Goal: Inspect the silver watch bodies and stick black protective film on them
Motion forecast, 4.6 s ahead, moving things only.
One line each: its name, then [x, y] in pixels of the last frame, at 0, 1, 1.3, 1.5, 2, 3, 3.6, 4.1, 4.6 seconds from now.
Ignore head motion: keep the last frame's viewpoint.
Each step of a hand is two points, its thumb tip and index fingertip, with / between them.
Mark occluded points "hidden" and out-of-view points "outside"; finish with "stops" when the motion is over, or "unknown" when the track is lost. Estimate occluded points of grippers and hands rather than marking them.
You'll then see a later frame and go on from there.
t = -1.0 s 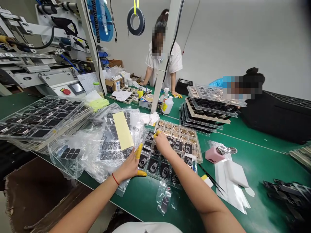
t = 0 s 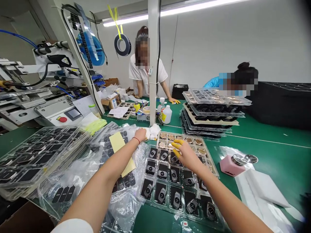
white cleaning wipe: [147, 133] outside [202, 213] [191, 207] [211, 214] [152, 192] [158, 165] [175, 175] [206, 182]
left hand: [151, 133]/[149, 130] outside [180, 227]/[181, 225] [179, 217]/[180, 217] [178, 215]/[180, 218] [151, 216]/[152, 222] [151, 208]/[158, 209] [152, 207]/[159, 209] [156, 208]/[159, 210]
right hand: [174, 149]/[169, 145] outside [211, 221]/[202, 216] [198, 219]/[193, 224] [223, 230]/outside [158, 202]/[159, 205] [159, 177]/[158, 179] [183, 186]/[180, 187] [215, 198]/[210, 198]

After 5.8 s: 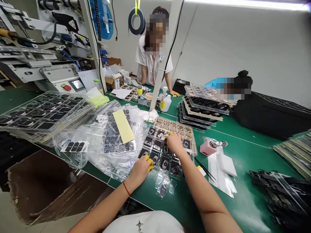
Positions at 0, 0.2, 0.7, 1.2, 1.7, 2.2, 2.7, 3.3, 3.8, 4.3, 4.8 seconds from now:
white cleaning wipe: [166, 136] [159, 135] [157, 134] [209, 168] [209, 168] [209, 168] [209, 168] [163, 206] [160, 181] [146, 189] [143, 175]
silver watch body: [187, 171] [187, 171] [187, 172] [188, 173] [176, 188] [172, 196] [172, 193] [166, 200] [161, 207] [149, 206] [118, 183]
left hand: [149, 165]/[150, 167] [150, 166]/[150, 167] [150, 166]/[151, 167] [166, 183]/[169, 177] [185, 198]/[180, 182] [179, 208]/[177, 184] [181, 204]/[176, 185] [176, 212]/[177, 198] [164, 219]/[164, 200] [151, 220]/[153, 199] [122, 191]/[120, 174]
right hand: [164, 141]/[165, 137] [158, 139]/[159, 135] [161, 138]/[161, 136] [193, 173]/[190, 171] [185, 193]/[180, 188] [176, 193]/[173, 192] [212, 174]/[214, 173] [172, 201]/[169, 201] [166, 184]/[163, 184] [151, 192]/[148, 192] [124, 152]/[122, 144]

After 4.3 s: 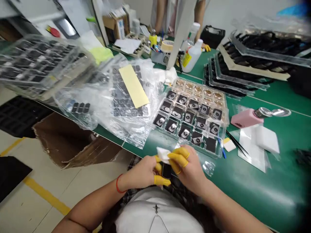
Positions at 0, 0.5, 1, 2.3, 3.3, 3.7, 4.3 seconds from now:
white cleaning wipe: [163, 154] [159, 141] stops
silver watch body: [167, 170] [129, 146] [64, 133] [111, 164] [159, 162] [175, 169] [175, 170]
clear backing strip with black films: [80, 107] [80, 107] [80, 107] [142, 164] [173, 171] [185, 192] [184, 192]
black protective film: hidden hidden hidden [152, 168] [185, 172] [183, 174] [178, 171]
black protective film: hidden hidden hidden [139, 168] [172, 172] [182, 192] [182, 192]
left hand: [171, 185]/[171, 165] [137, 154]/[132, 138] [80, 130]/[71, 125] [127, 167]/[112, 142] [166, 173]/[160, 146] [182, 183]/[179, 155] [182, 184]/[180, 154]
right hand: [171, 159]/[167, 159] [136, 116]/[132, 106] [108, 116]/[104, 107] [165, 167]/[157, 148] [187, 162]/[187, 164] [186, 165]/[186, 167] [182, 163]/[181, 167]

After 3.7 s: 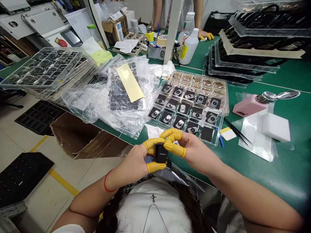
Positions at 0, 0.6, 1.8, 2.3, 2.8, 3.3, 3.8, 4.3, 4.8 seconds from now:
silver watch body: [161, 153] [161, 154] [160, 152] [168, 151] [185, 141] [201, 131] [205, 135] stops
silver watch body: [193, 129] [193, 129] [193, 129] [193, 129] [193, 129] [193, 129] [171, 142] [157, 156] [143, 149]
clear backing strip with black films: [170, 174] [170, 174] [166, 174] [174, 173] [176, 169] [176, 166] [172, 166] [168, 169] [157, 163]
black protective film: [161, 153] [161, 154] [160, 152] [168, 151] [185, 141] [201, 131] [205, 135] stops
black protective film: [166, 173] [166, 173] [165, 172] [171, 171] [174, 168] [177, 164] [168, 163] [159, 161] [151, 160]
left hand: [166, 165]/[166, 142] [166, 166]/[167, 141] [165, 164]/[165, 144] [173, 162]/[173, 141] [177, 159]/[175, 137] [178, 154]/[177, 138] [180, 154]/[177, 136] [163, 167]/[160, 137] [147, 157]/[147, 142]
right hand: [163, 145]/[167, 149] [162, 145]/[163, 149] [152, 157]/[157, 147] [170, 143]/[165, 137] [191, 135]/[189, 127] [197, 129]/[196, 129] [177, 150]/[170, 147] [159, 147]/[156, 149] [168, 136]/[165, 132]

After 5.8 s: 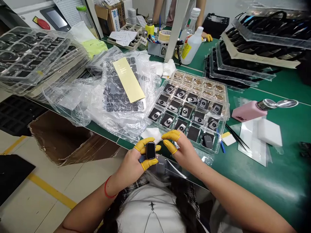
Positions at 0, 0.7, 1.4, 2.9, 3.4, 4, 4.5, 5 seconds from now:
white cleaning wipe: [152, 134] [153, 134] [153, 134] [153, 134] [153, 134] [153, 134] [151, 133] [144, 151]
silver watch body: [151, 150] [148, 146] [158, 159] [200, 130] [197, 132] [194, 133] stops
silver watch body: [181, 127] [181, 127] [181, 127] [181, 127] [181, 131] [161, 157] [149, 155] [149, 158]
clear backing strip with black films: [164, 165] [162, 163] [169, 178] [168, 168] [168, 166] [171, 173] [160, 171] [157, 173]
black protective film: [160, 164] [160, 160] [159, 159] [200, 130] [197, 132] [194, 133] stops
black protective film: hidden [151, 163] hidden [151, 161] hidden hidden [141, 160] hidden
left hand: [157, 160]/[153, 141] [157, 156]/[153, 138] [166, 171]/[165, 148] [162, 160]/[163, 143] [165, 154]/[166, 144] [166, 164]/[162, 141] [152, 165]/[151, 144] [153, 163]/[154, 147]
right hand: [164, 141]/[162, 142] [165, 153]/[166, 157] [161, 150]/[164, 155] [197, 125]/[196, 127] [179, 132]/[178, 130] [164, 151]/[162, 152] [157, 138]/[156, 134] [149, 155]/[146, 157]

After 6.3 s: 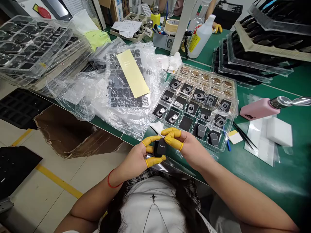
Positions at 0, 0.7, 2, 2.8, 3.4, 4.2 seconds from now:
clear backing strip with black films: [166, 167] [165, 170] [169, 170] [167, 173] [167, 173] [164, 173]
black protective film: [161, 146] [159, 152] [161, 151] [161, 154] [162, 154] [159, 152]
left hand: [164, 158]/[160, 138] [166, 162]/[163, 141] [167, 162]/[164, 139] [167, 165]/[165, 141] [166, 165]/[164, 141] [164, 164]/[163, 143]
right hand: [164, 139]/[168, 144] [160, 145]/[163, 149] [167, 137]/[163, 143] [161, 145]/[165, 149] [161, 145]/[164, 149] [158, 152]/[158, 140]

